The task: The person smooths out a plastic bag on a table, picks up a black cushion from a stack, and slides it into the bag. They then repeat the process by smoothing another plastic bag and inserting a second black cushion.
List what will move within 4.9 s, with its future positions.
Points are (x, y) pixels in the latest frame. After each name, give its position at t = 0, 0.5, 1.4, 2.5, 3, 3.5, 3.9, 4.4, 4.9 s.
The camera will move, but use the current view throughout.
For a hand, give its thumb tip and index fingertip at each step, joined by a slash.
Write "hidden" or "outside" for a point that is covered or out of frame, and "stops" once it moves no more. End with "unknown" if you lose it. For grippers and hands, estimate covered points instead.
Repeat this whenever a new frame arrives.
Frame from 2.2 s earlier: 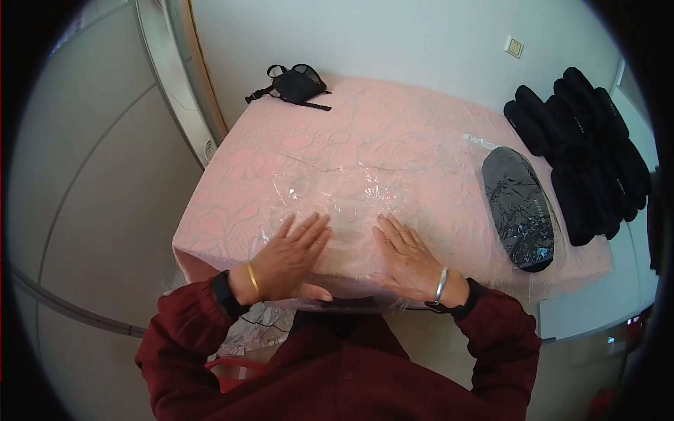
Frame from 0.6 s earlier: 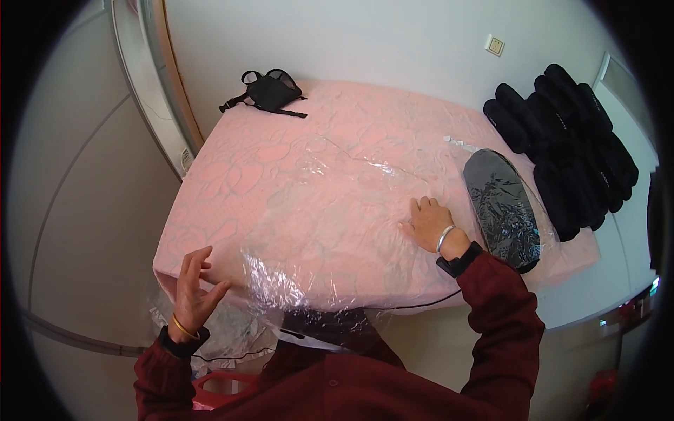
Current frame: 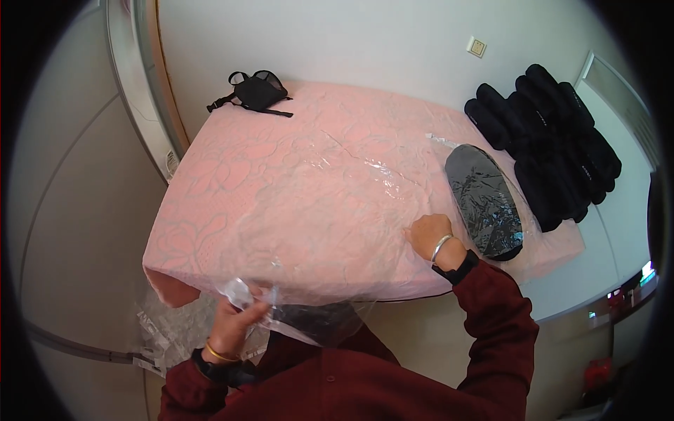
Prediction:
clear plastic bag with white handle: (329, 237) (316, 211) (295, 216) (310, 213) (304, 219) (310, 212) (324, 210) (284, 209) (275, 210)
left hand: (261, 304)/(258, 292) (212, 247)/(206, 220) (293, 316)/(284, 259) (288, 286)/(301, 260) (257, 286)/(270, 271) (210, 269)/(209, 245) (233, 265)/(231, 240) (295, 334)/(302, 316) (209, 309)/(218, 299)
right hand: (402, 232)/(420, 237) (339, 273)/(333, 229) (334, 281)/(342, 237) (364, 266)/(370, 224) (385, 289)/(397, 250) (394, 248)/(397, 242) (402, 251)/(393, 254) (327, 290)/(314, 285) (384, 214)/(369, 220)

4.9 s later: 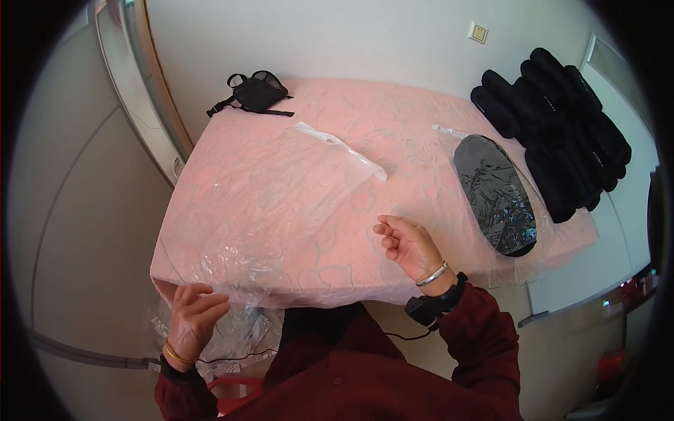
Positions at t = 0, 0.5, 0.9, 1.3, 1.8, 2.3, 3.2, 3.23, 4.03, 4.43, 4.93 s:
clear plastic bag with white handle: (279, 216) (259, 219) (270, 207) (270, 204) (262, 206) (266, 209) (263, 203) (263, 202) (294, 222) stops
left hand: (218, 317)/(226, 308) (195, 324)/(196, 320) (194, 293)/(198, 292) (168, 270)/(173, 262) (357, 279)/(338, 232) (231, 293)/(198, 252) (303, 250)/(298, 231) (300, 251)/(297, 233) (208, 278)/(209, 258) (212, 287)/(195, 251) (325, 296)/(306, 245)
right hand: (392, 214)/(377, 221) (370, 189)/(358, 202) (397, 192)/(397, 197) (394, 225)/(401, 215) (350, 272)/(339, 229) (364, 273)/(351, 231) (357, 234)/(359, 232) (357, 234)/(359, 232) (380, 285)/(382, 284) (376, 279)/(370, 256) (379, 297)/(377, 239)

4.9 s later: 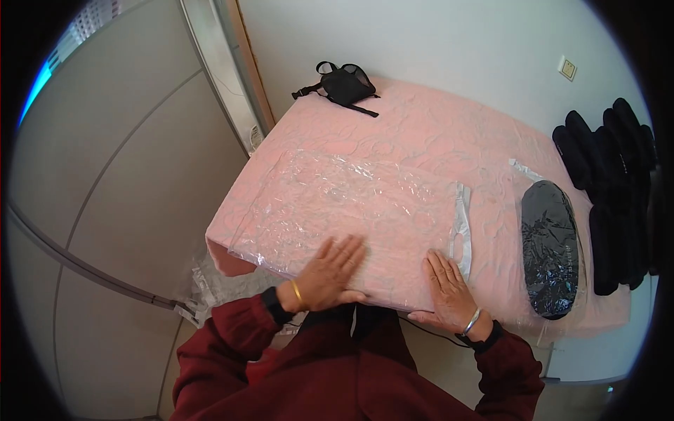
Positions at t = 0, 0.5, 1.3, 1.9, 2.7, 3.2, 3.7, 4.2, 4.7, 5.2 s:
clear plastic bag with white handle: (353, 223) (362, 226) (363, 224) (375, 232) (374, 227) (370, 220) (371, 197) (376, 194) (386, 216) (395, 210)
left hand: (363, 299)/(360, 247) (273, 237)/(259, 206) (347, 238)/(337, 197) (350, 200)/(341, 168) (322, 185)/(306, 153) (314, 187)/(304, 163) (293, 216)/(283, 205) (297, 224)/(290, 214) (316, 286)/(311, 281) (358, 304)/(366, 286)
right hand: (411, 315)/(427, 260) (418, 302)/(432, 254) (407, 274)/(424, 224) (404, 221)/(414, 181) (414, 219)/(432, 182) (384, 270)/(380, 258) (439, 208)/(435, 190) (385, 285)/(376, 272) (382, 316)/(371, 301) (385, 311)/(388, 280)

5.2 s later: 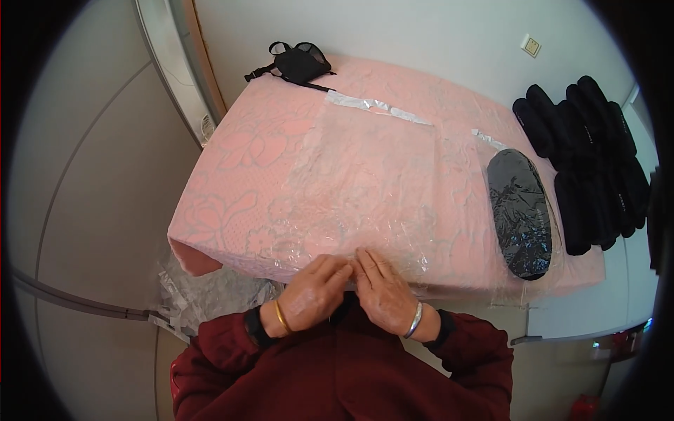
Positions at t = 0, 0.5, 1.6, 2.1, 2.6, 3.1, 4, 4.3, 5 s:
clear plastic bag with white handle: (363, 184) (367, 181) (352, 191) (345, 188) (319, 191) (348, 203) (335, 208) (362, 208) (357, 208)
left hand: (336, 285)/(342, 265) (328, 259)/(310, 217) (330, 293)/(328, 250) (280, 288)/(288, 276) (253, 283)/(256, 278) (326, 304)/(331, 279) (243, 252)/(248, 239) (269, 262)/(276, 249) (245, 260)/(254, 245)
right hand: (365, 289)/(363, 257) (364, 280)/(387, 236) (367, 291)/(369, 252) (389, 286)/(380, 253) (373, 274)/(358, 255) (382, 300)/(380, 300) (434, 263)/(423, 244) (298, 305)/(306, 251) (432, 256)/(452, 226)

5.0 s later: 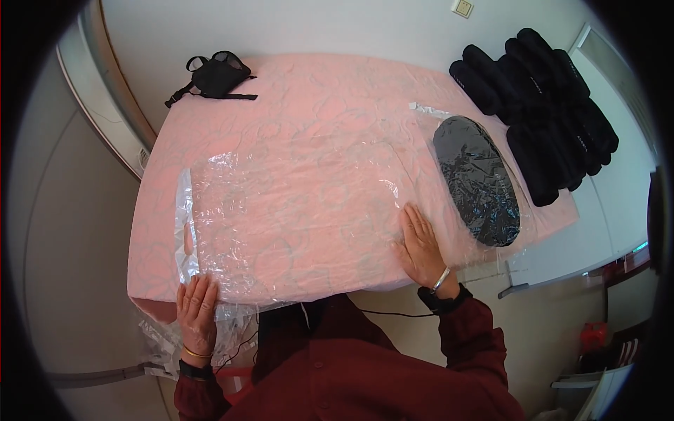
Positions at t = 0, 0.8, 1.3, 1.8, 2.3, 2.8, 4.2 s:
clear plastic bag with white handle: (300, 219) (285, 228) (283, 240) (240, 246) (241, 214) (243, 213) (246, 220)
left hand: (206, 301)/(209, 285) (254, 305)/(213, 254) (235, 321)/(196, 281) (173, 304)/(165, 285) (299, 315)/(291, 280) (321, 332)/(294, 275) (227, 329)/(224, 314)
right hand: (392, 247)/(406, 211) (330, 296)/(343, 238) (360, 287)/(361, 252) (367, 278)/(365, 257) (322, 303)/(316, 259) (328, 292)/(328, 254) (363, 254)/(368, 224)

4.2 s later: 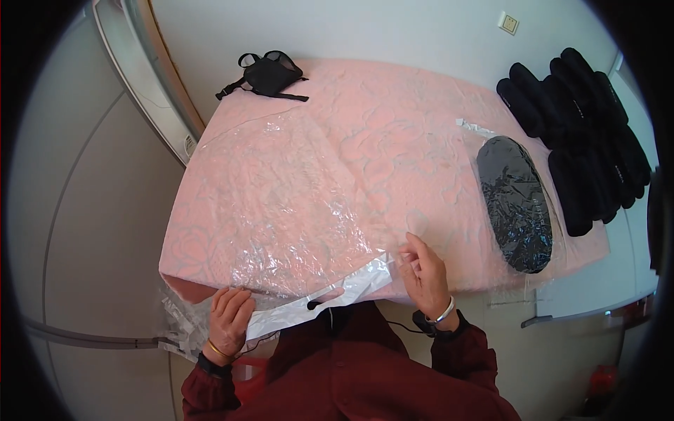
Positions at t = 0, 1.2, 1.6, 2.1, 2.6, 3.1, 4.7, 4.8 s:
clear plastic bag with white handle: (290, 216) (304, 218) (297, 224) (293, 230) (295, 221) (298, 222) (315, 242) (316, 241)
left hand: (253, 316)/(253, 302) (337, 310)/(320, 258) (252, 283)/(221, 243) (290, 290)/(295, 273) (223, 276)/(219, 256) (338, 292)/(320, 244) (227, 260)/(205, 230) (222, 259)/(200, 231)
right hand: (397, 264)/(407, 235) (394, 310)/(388, 304) (433, 289)/(422, 278) (379, 293)/(371, 259) (378, 295)/(374, 256) (380, 295)/(395, 244) (405, 282)/(413, 224) (408, 276)/(415, 221)

